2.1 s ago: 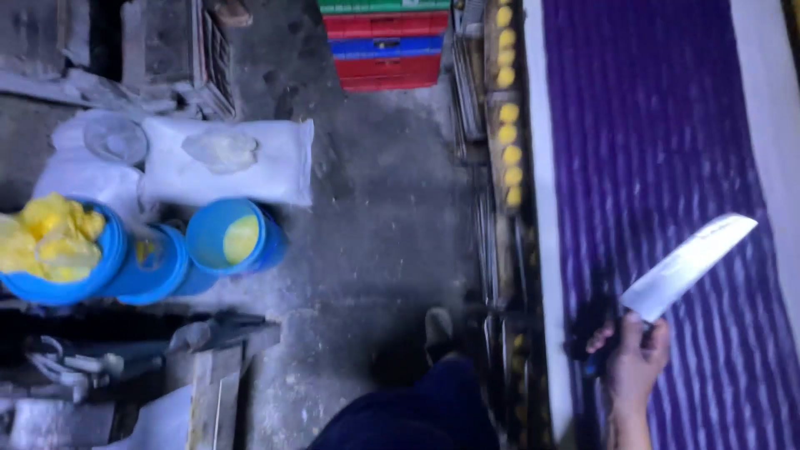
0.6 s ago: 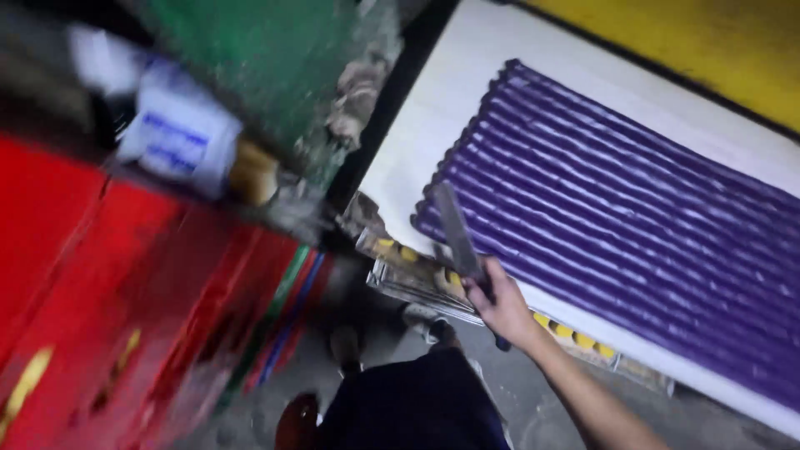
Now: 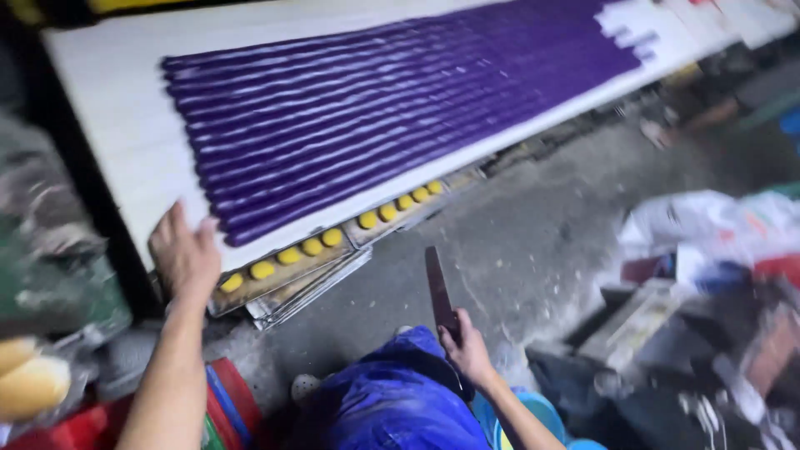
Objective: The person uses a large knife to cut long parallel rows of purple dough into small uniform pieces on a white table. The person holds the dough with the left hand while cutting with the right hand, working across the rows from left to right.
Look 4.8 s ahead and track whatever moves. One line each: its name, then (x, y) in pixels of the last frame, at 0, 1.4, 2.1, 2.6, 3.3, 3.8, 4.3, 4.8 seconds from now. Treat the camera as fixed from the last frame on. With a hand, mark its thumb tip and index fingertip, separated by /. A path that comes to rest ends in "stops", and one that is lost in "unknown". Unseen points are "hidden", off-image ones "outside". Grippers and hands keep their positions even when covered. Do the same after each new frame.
large knife with black handle: (445, 312) (212, 127) (187, 92) (163, 72) (218, 135) (250, 185) (263, 233) (301, 287)
left hand: (213, 219)/(183, 196) (232, 229)/(210, 220) (161, 81)/(152, 69) (195, 77)/(197, 72) (207, 134)/(188, 97) (213, 150)/(185, 116) (223, 185)/(205, 150) (246, 227)/(231, 197)
right hand: (442, 330)/(450, 318) (229, 156)/(209, 98) (194, 109)/(179, 67) (146, 74)/(156, 66) (214, 143)/(201, 101) (260, 207)/(240, 164) (271, 251)/(256, 208) (315, 312)/(307, 303)

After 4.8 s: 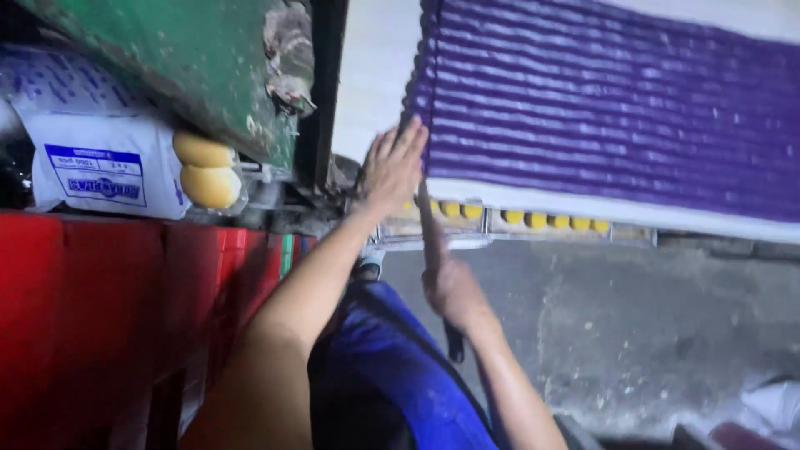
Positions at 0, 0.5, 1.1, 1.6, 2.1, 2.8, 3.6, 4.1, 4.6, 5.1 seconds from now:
large knife with black handle: (434, 250) (471, 218) (424, 109) (418, 105) (418, 110) (426, 147) (416, 169) (404, 220) (529, 298) (502, 282)
left hand: (420, 165)/(427, 132) (394, 116)/(397, 101) (412, 93)/(413, 82) (418, 86)/(418, 74) (418, 88)/(414, 81) (416, 104)/(415, 98) (403, 133)/(405, 119) (402, 165)/(403, 151) (385, 127)/(388, 106) (401, 104)/(410, 87)
right hand: (433, 281)/(429, 266) (466, 244)/(494, 185) (422, 130)/(432, 84) (413, 123)/(420, 79) (416, 118)/(403, 68) (431, 163)/(413, 118) (409, 183)/(418, 138) (402, 234)/(411, 184) (511, 322)/(556, 278) (486, 306)/(527, 274)

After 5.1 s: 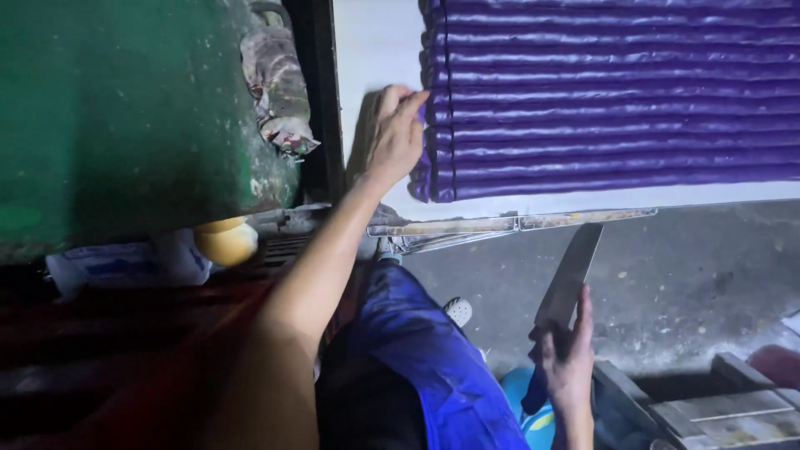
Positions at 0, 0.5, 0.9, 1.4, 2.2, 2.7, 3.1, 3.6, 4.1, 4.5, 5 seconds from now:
large knife with black handle: (562, 302) (566, 299) (573, 313) (575, 300) (586, 277) (572, 280) (547, 263) (545, 269) (540, 268) (532, 264) (533, 253)
clump of purple dough scraps: (421, 156) (425, 175) (428, 196) (412, 189) (396, 100) (383, 26) (383, 26) (383, 26) (383, 26) (383, 26) (393, 35)
left hand: (419, 119)/(427, 96) (416, 139)/(419, 127) (433, 207)/(425, 169) (428, 176)/(416, 162) (409, 1)/outside outside (440, 13)/(438, 16) (445, 44)/(435, 38) (447, 28)/(433, 27) (436, 28)/(433, 14) (387, 44)/(397, 8)
right hand: (548, 332)/(588, 289) (559, 330)/(591, 285) (566, 338)/(594, 293) (569, 327)/(598, 283) (568, 308)/(615, 271) (554, 312)/(599, 276) (535, 296)/(571, 257) (533, 305)/(566, 263) (529, 302)/(559, 261) (524, 298)/(553, 256) (527, 284)/(550, 242)

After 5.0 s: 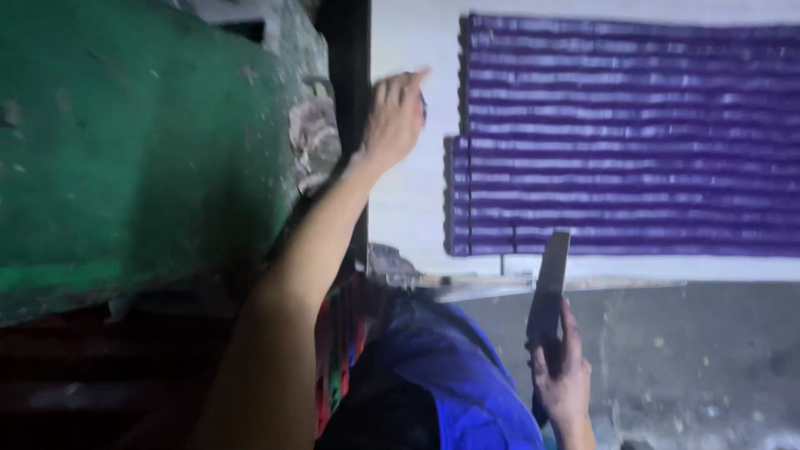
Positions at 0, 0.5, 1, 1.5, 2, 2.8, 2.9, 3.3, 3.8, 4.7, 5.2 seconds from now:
large knife with black handle: (546, 310) (558, 303) (560, 277) (506, 88) (492, 67) (490, 64) (493, 90) (496, 102) (494, 160) (496, 252) (498, 296)
clump of purple dough scraps: (418, 106) (430, 96) (424, 70) (410, 73) (398, 76) stops
left hand: (416, 106)/(426, 77) (435, 98)/(428, 91) (440, 65)/(422, 62) (476, 31)/outside (468, 32)/(476, 1) (481, 43)/(485, 24) (482, 40)/(487, 26) (475, 77)/(485, 58) (478, 142)/(487, 120) (479, 212)/(484, 195) (474, 244)/(479, 229)
right hand: (538, 341)/(565, 301) (551, 336)/(579, 297) (542, 299)/(552, 295) (504, 117)/(530, 54) (494, 98)/(502, 28) (488, 78)/(491, 27) (488, 106)/(496, 49) (492, 109)/(493, 69) (498, 176)/(496, 120) (500, 278)/(501, 223) (510, 347)/(498, 276)

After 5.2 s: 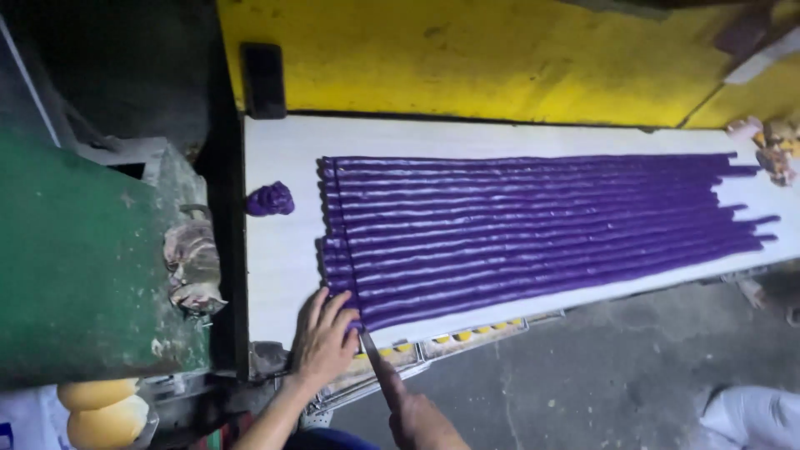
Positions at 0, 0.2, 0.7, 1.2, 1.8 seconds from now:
large knife with black handle: (385, 378) (427, 376) (471, 373) (438, 331) (456, 294)
left hand: (356, 334)/(359, 320) (373, 346)/(370, 310) (372, 338)/(370, 306) (382, 332)/(379, 297) (385, 249)/(377, 221)
right hand: (405, 425)/(382, 359) (439, 426)/(432, 360) (466, 410)/(482, 361) (436, 357)/(448, 315) (442, 325)/(472, 291)

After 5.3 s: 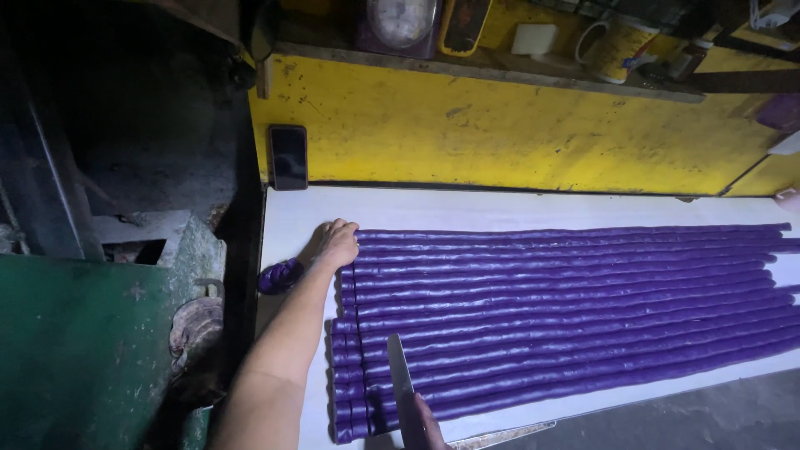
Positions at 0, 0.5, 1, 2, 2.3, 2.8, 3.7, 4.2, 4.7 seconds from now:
large knife with black handle: hidden hidden (413, 413) (417, 415) (420, 371) (378, 271) (368, 252) (380, 296) (384, 341)
left hand: (353, 237)/(360, 230) (352, 239)/(357, 231) (353, 238)/(355, 227) (355, 241)/(359, 237) (353, 229)/(354, 221) (351, 240)/(356, 230) (365, 250)/(368, 233) (371, 274)/(378, 258) (368, 295)/(372, 287)

